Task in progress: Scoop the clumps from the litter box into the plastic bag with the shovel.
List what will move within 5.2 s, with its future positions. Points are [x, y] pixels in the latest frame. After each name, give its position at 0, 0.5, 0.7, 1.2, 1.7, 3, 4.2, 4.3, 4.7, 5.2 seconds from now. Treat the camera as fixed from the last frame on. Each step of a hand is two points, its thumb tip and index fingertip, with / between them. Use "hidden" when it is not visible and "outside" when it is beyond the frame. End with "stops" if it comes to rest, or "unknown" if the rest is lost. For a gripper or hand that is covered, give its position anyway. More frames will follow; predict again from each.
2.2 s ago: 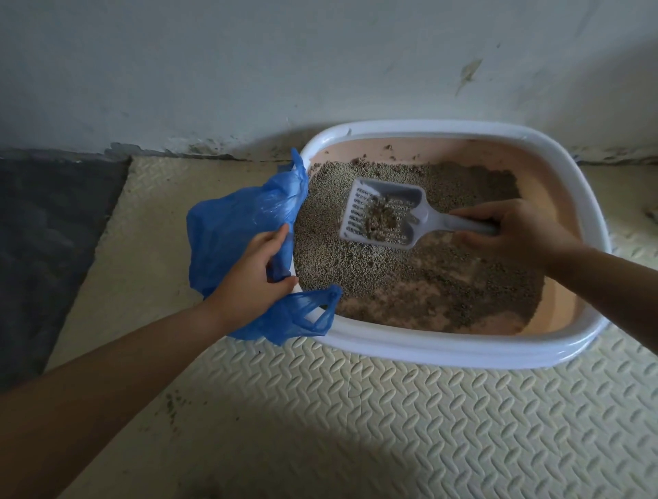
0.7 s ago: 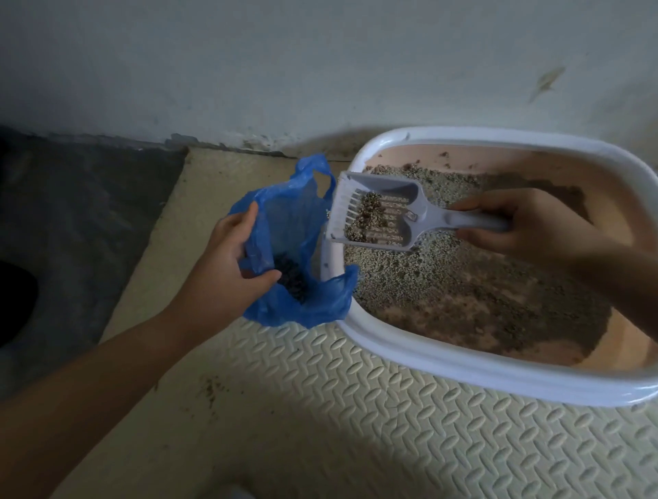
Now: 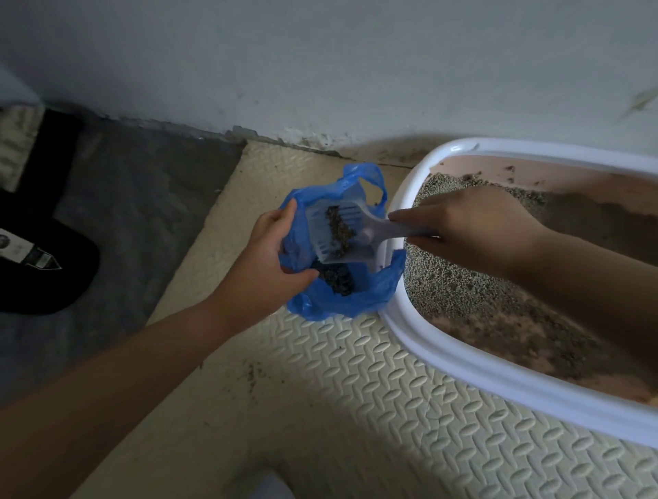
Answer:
blue plastic bag: [339, 262] [334, 252] [337, 253] [342, 263] [369, 257] [377, 242] stops
gray slotted litter shovel: [370, 230] [354, 218] [358, 225] [375, 228] [532, 273] [461, 295] [520, 275] [538, 263] [537, 282] [476, 301]
left hand: [315, 271]/[292, 198] [311, 269]/[288, 197] [313, 268]/[289, 195] [318, 268]/[295, 196] [378, 285]/[368, 210] [389, 315]/[412, 252] [393, 314]/[412, 254] [393, 315]/[412, 254] [393, 315]/[411, 254] [386, 316]/[412, 255]
right hand: [412, 240]/[392, 220] [434, 240]/[389, 217] [436, 242]/[392, 220] [422, 241]/[405, 221] [581, 290]/[570, 270] [493, 308]/[480, 296] [564, 302]/[553, 269] [576, 293]/[582, 266] [592, 299]/[569, 263] [507, 302]/[489, 296]

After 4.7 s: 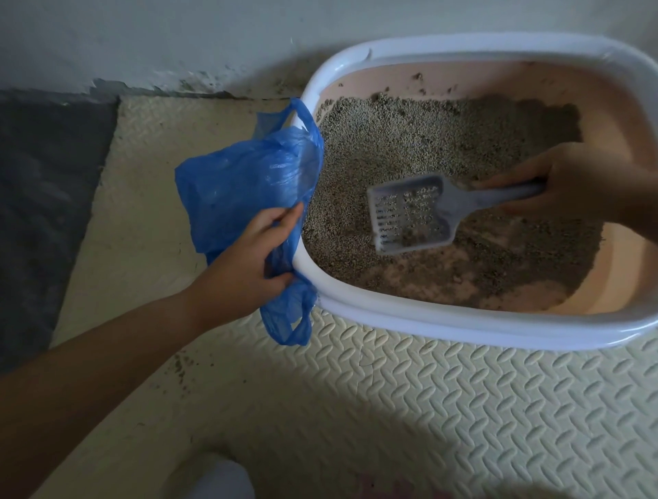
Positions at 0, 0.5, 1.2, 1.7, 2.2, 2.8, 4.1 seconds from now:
blue plastic bag: [257, 198] [259, 198] [257, 197] [244, 187] [237, 184] [235, 183] [249, 163]
gray slotted litter shovel: [447, 206] [388, 240] [373, 220] [419, 197] [432, 182] [429, 174] [389, 133]
left hand: [298, 276]/[302, 204] [293, 278]/[303, 205] [292, 278]/[303, 207] [289, 262]/[284, 186] [281, 259]/[268, 180] [279, 257]/[266, 179] [307, 223]/[296, 156]
right hand: [502, 214]/[476, 179] [418, 235]/[402, 232] [413, 236]/[400, 209] [460, 219]/[455, 185] [478, 210]/[478, 174] [471, 207]/[468, 172] [409, 142]/[409, 148]

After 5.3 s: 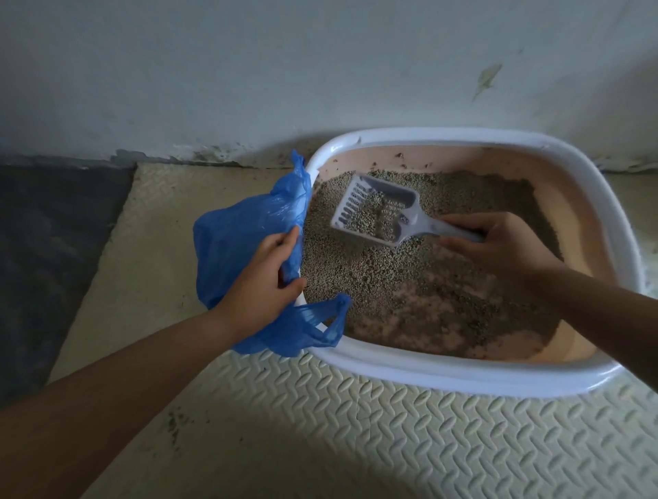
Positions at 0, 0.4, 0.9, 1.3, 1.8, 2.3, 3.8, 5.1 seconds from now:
blue plastic bag: [255, 235] [255, 235] [254, 236] [254, 237] [253, 237] [246, 268] [225, 285] [227, 277]
gray slotted litter shovel: [404, 219] [410, 229] [413, 231] [416, 231] [415, 230] [367, 216] [242, 249] [257, 242]
left hand: [304, 279]/[295, 225] [304, 282]/[295, 228] [305, 281]/[296, 227] [303, 281]/[294, 228] [305, 280]/[294, 227] [243, 283]/[214, 217] [196, 287]/[155, 219] [202, 280]/[158, 213]
right hand: [439, 245]/[435, 223] [447, 251]/[440, 224] [450, 252]/[443, 223] [453, 251]/[446, 226] [454, 250]/[446, 227] [414, 236]/[401, 203] [301, 248]/[271, 231] [350, 240]/[290, 226]

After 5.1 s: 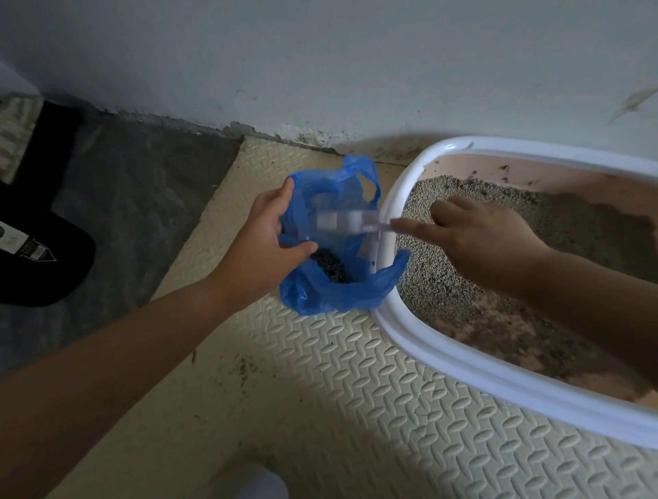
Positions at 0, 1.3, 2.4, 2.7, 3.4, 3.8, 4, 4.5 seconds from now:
blue plastic bag: [335, 247] [341, 252] [348, 226] [348, 223] stops
gray slotted litter shovel: [364, 222] [375, 231] [531, 267] [483, 244] [458, 233] [502, 248] [511, 240] [531, 228]
left hand: [314, 244]/[291, 178] [320, 246]/[300, 181] [392, 274]/[381, 215] stops
right hand: [455, 237]/[401, 212] [434, 245]/[412, 230] [580, 262]/[570, 263] [526, 244]/[514, 245] [498, 244]/[486, 242] [549, 263]/[536, 256] [564, 265]/[548, 255] [586, 258]/[571, 244]

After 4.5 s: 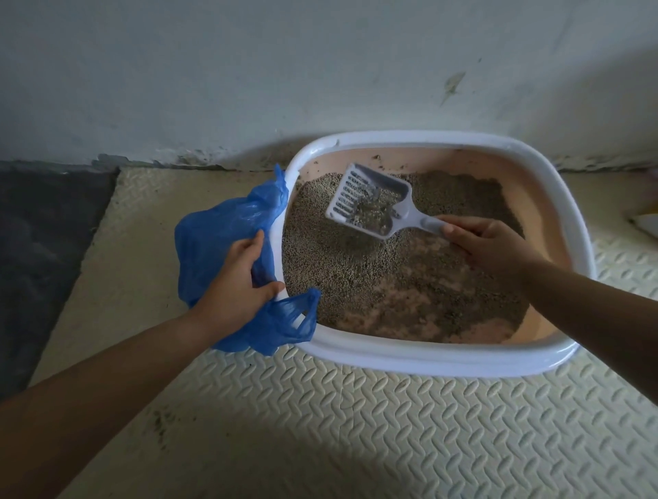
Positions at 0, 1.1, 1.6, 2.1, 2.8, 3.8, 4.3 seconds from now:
blue plastic bag: [228, 239] [233, 239] [244, 226] [241, 224] [236, 233] [235, 245] [236, 245]
gray slotted litter shovel: [395, 211] [465, 192] [427, 184] [369, 195] [375, 189] [411, 202] [410, 203]
left hand: [283, 282]/[262, 227] [288, 268]/[278, 212] [289, 252]/[287, 199] [290, 254]/[289, 202] [289, 253]/[280, 204] [288, 268]/[282, 216] [288, 268]/[283, 216]
right hand: [440, 228]/[427, 219] [503, 182]/[503, 189] [462, 173]/[456, 177] [400, 194]/[393, 192] [410, 201]/[402, 197] [452, 212]/[447, 207] [454, 213]/[444, 207]

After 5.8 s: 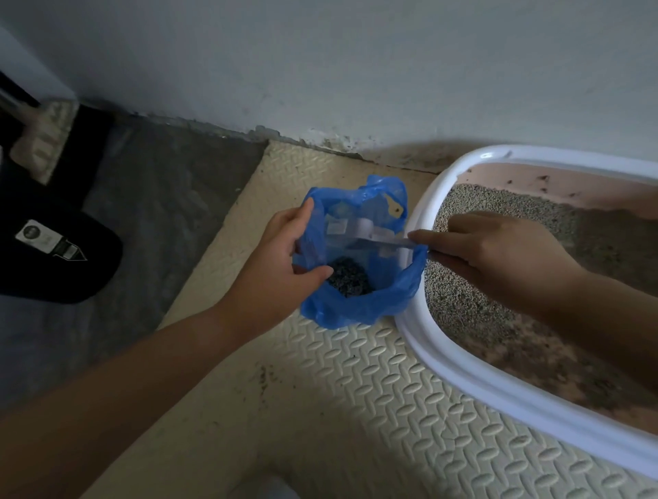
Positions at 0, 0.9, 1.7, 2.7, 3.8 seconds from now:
blue plastic bag: [357, 259] [372, 264] [393, 266] [415, 256] [409, 259]
gray slotted litter shovel: [370, 235] [434, 227] [577, 292] outside outside
left hand: [328, 269]/[310, 198] [346, 264]/[329, 190] [392, 285]/[387, 214] [450, 322]/[468, 257] [458, 325]/[465, 259]
right hand: [430, 250]/[416, 235] [495, 249]/[470, 230] [645, 305]/[636, 297] outside outside

